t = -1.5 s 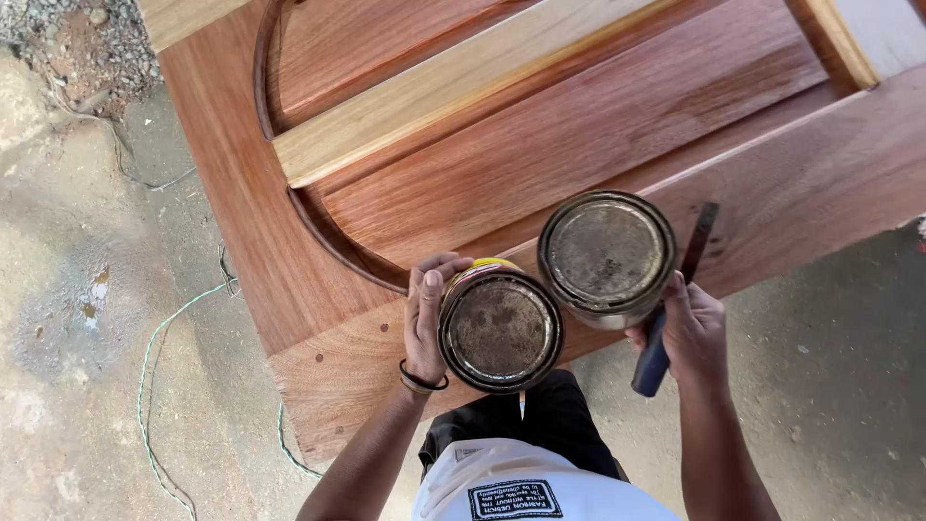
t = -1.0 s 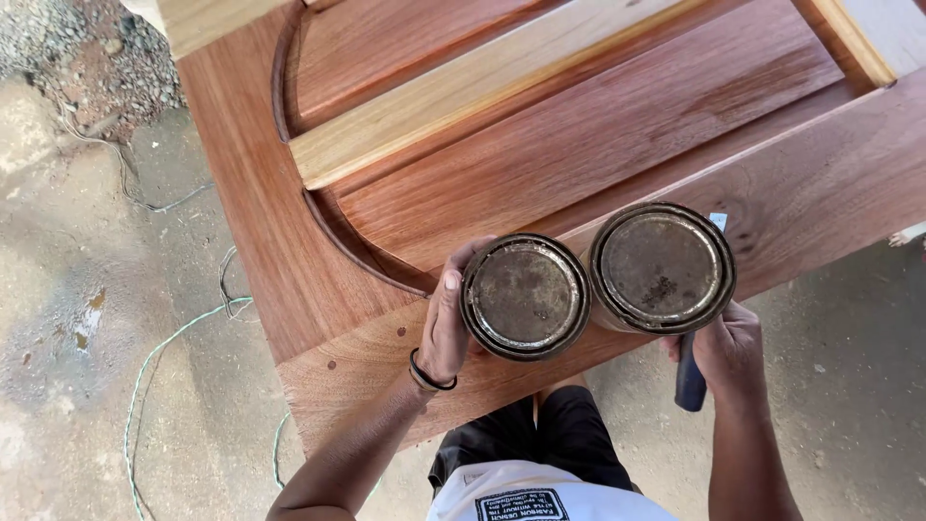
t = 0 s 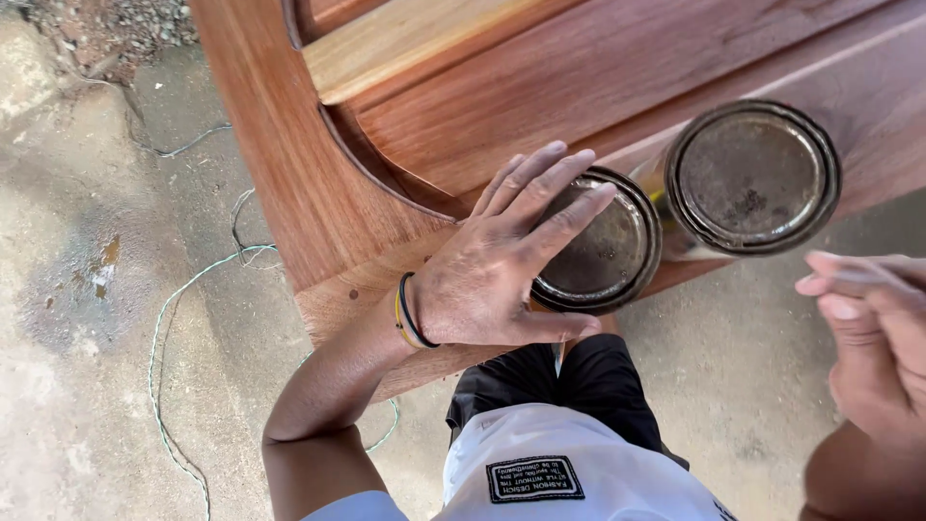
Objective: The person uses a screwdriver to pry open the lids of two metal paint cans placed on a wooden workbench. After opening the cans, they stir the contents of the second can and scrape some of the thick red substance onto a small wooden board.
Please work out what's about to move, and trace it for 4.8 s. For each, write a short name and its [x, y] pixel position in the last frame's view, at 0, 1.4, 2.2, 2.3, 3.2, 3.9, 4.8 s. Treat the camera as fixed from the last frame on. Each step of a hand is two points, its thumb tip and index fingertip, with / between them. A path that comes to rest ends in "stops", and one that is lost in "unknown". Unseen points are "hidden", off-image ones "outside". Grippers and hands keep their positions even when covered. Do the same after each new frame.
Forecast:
flat screwdriver with dark handle: [875, 281] [744, 302] [761, 308] [761, 308] [744, 312] [749, 310] [749, 319]
left hand: [597, 329]/[607, 193] [610, 333]/[625, 195] [603, 324]/[627, 195] [603, 323]/[627, 193] [593, 327]/[612, 178] [594, 329]/[615, 177] [583, 345]/[596, 182]
right hand: [848, 287]/[814, 269] [750, 307]/[700, 268] [785, 323]/[704, 265] [781, 320]/[704, 265] [773, 322]/[695, 273] [761, 309]/[692, 269] [750, 300]/[697, 273]

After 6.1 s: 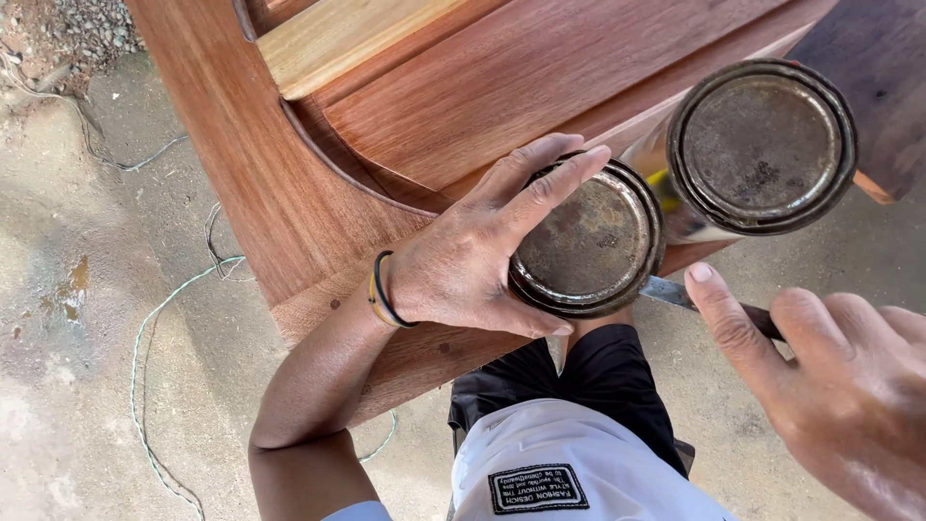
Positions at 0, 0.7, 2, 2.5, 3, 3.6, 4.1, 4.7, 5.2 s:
yellow-and-black labelled paint can: [582, 240] [592, 277] [602, 282] [601, 282] [603, 276] [614, 274] [619, 280] stops
round metal lid with pale-coated underside: [584, 234] [595, 274] [605, 280] [604, 279] [608, 274] [617, 271] [621, 276] stops
flat screwdriver with dark handle: [752, 317] [778, 332] [782, 324] [780, 326] [778, 320] [780, 310] [785, 315] [774, 309] [783, 293]
left hand: [578, 337]/[596, 155] [623, 376]/[597, 196] [649, 371]/[621, 211] [646, 370]/[609, 204] [650, 365]/[623, 209] [657, 357]/[631, 205] [659, 366]/[651, 212] [689, 347]/[673, 211] [701, 356]/[674, 213]
right hand: [785, 313]/[698, 268] [780, 321]/[720, 277] [774, 323]/[727, 278] [743, 335]/[705, 283] [720, 335]/[693, 278] [715, 323]/[693, 275] [710, 320]/[697, 277] [719, 306]/[700, 261] [732, 306]/[704, 259]

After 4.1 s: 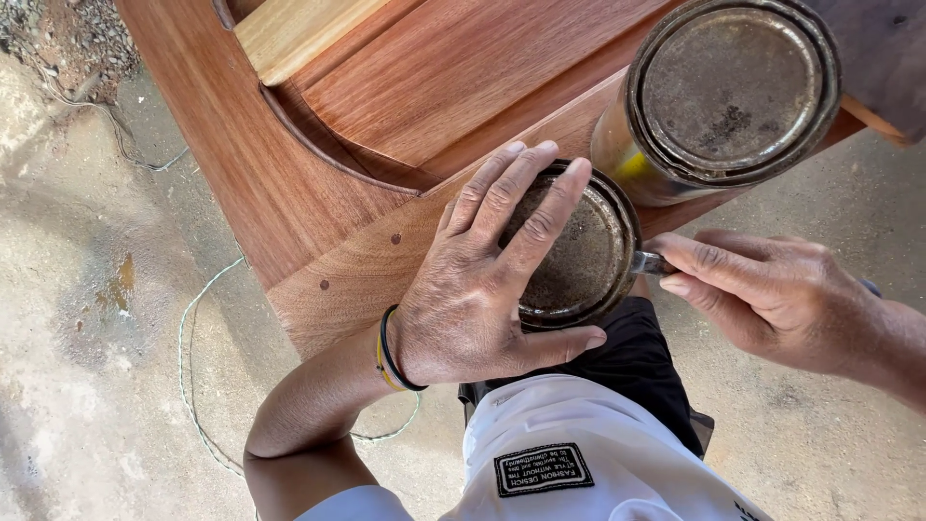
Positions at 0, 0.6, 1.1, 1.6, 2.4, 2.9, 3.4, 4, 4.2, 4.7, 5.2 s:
round metal lid with pale-coated underside: [560, 245] [563, 240] [565, 241] [572, 245] [570, 245] [570, 242] [564, 248] [540, 259] [538, 261] [519, 230] [519, 230]
flat screwdriver with dark handle: [752, 278] [736, 272] [747, 255] [745, 256] [731, 256] [725, 271] [718, 284] [714, 290] [712, 290] [764, 292] [686, 285]
left hand: [606, 337]/[581, 174] [636, 315]/[607, 172] [647, 325]/[607, 173] [639, 325]/[622, 177] [631, 327]/[630, 191] [627, 323]/[626, 195] [624, 314]/[619, 194] [606, 332]/[577, 210] [605, 333]/[573, 208] [615, 341]/[537, 146] [584, 400]/[564, 200]
right hand: [677, 288]/[660, 242] [679, 271]/[659, 225] [694, 271]/[666, 223] [695, 268]/[681, 224] [680, 275]/[631, 222] [658, 301]/[673, 276] [649, 283]/[672, 301] [656, 288]/[678, 297] [655, 288]/[665, 295] [702, 252]/[707, 278] [644, 247]/[622, 238]

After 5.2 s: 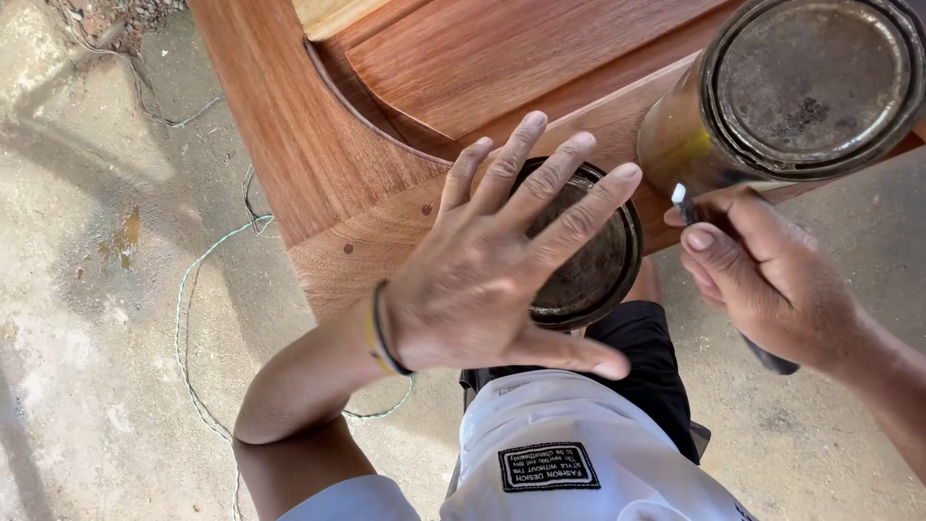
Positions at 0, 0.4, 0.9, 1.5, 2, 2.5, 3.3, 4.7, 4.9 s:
yellow-and-black labelled paint can: [558, 246] [563, 245] [568, 247] [561, 248] [561, 248] [561, 248] [533, 227] [495, 50] [495, 50]
round metal lid with pale-coated underside: [561, 242] [566, 242] [572, 245] [552, 250] [408, 152] [414, 177] [410, 218] stops
rusty metal paint can with lid: [784, 94] [784, 94] [784, 94] [784, 94] [784, 94] [784, 94] [784, 94] [769, 105] [766, 105]
flat screwdriver with dark handle: [732, 284] [730, 270] [739, 232] [712, 250] [702, 274] [722, 310] [636, 338] outside outside
left hand: [619, 387]/[629, 179] [628, 321]/[616, 176] [620, 316]/[625, 174] [579, 329]/[591, 154] [287, 130]/[406, 58] [338, 157]/[382, 122] [535, 326]/[469, 147] [824, 217]/outside [797, 214]/outside
right hand: [693, 241]/[668, 231] [693, 249]/[674, 222] [686, 235]/[687, 200] [652, 248]/[632, 216] [673, 245]/[656, 244] [686, 287]/[675, 296] [602, 333]/[567, 295] outside outside

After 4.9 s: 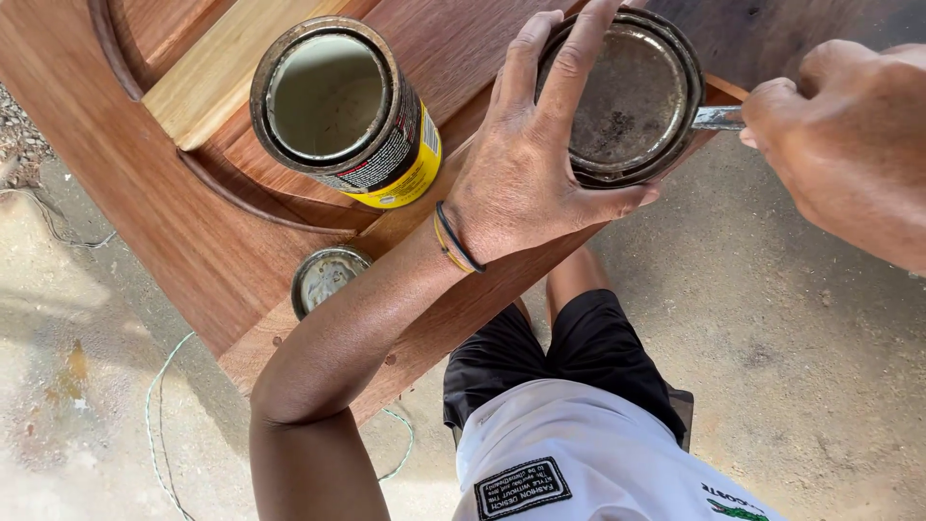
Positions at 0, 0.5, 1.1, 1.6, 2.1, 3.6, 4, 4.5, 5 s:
rusty metal paint can with lid: [611, 101] [606, 107] [598, 137] [598, 140] [598, 139] [586, 156] [583, 150] [579, 155] [574, 156]
flat screwdriver with dark handle: [789, 123] [793, 129] [793, 159] [785, 166] [788, 165] [789, 206] [841, 207] [877, 179] [844, 200]
left hand: [650, 196]/[598, 4] [655, 198]/[600, 5] [664, 237]/[578, 58] [639, 239]/[578, 47] [614, 244]/[607, 49] [597, 261]/[549, 63] [603, 261]/[535, 56] [585, 256]/[556, 42] [570, 256]/[546, 42]
right hand: [752, 113]/[813, 128] [752, 141]/[750, 102] [786, 165]/[784, 154] [739, 171]/[730, 141] [733, 178]/[760, 169] [731, 231]/[732, 205] [736, 217]/[712, 165] [790, 227]/[761, 228] [743, 212]/[738, 197]

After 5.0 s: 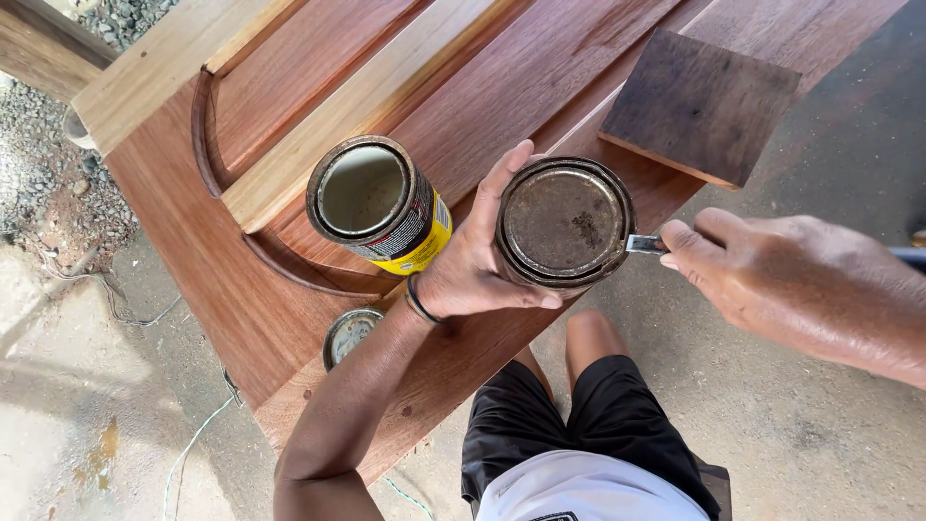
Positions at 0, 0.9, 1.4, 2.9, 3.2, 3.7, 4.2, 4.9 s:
rusty metal paint can with lid: [561, 227] [565, 235] [562, 223] [563, 223] [567, 217] [575, 218] [573, 224] [586, 252]
flat screwdriver with dark handle: [774, 252] [806, 247] [793, 255] [776, 272] [773, 237] [740, 274] [785, 216] [752, 200]
left hand: [553, 302]/[521, 148] [552, 305]/[528, 145] [561, 296]/[515, 145] [564, 295]/[518, 148] [592, 279]/[587, 153] [598, 277]/[591, 140] [596, 293]/[597, 138] [609, 323]/[631, 167]
right hand: [699, 265]/[691, 253] [732, 270]/[715, 272] [683, 247]/[669, 217] [669, 266]/[672, 230] [738, 266]/[713, 258] [659, 255]/[659, 231] [687, 204]/[683, 182] [682, 228]/[706, 222]

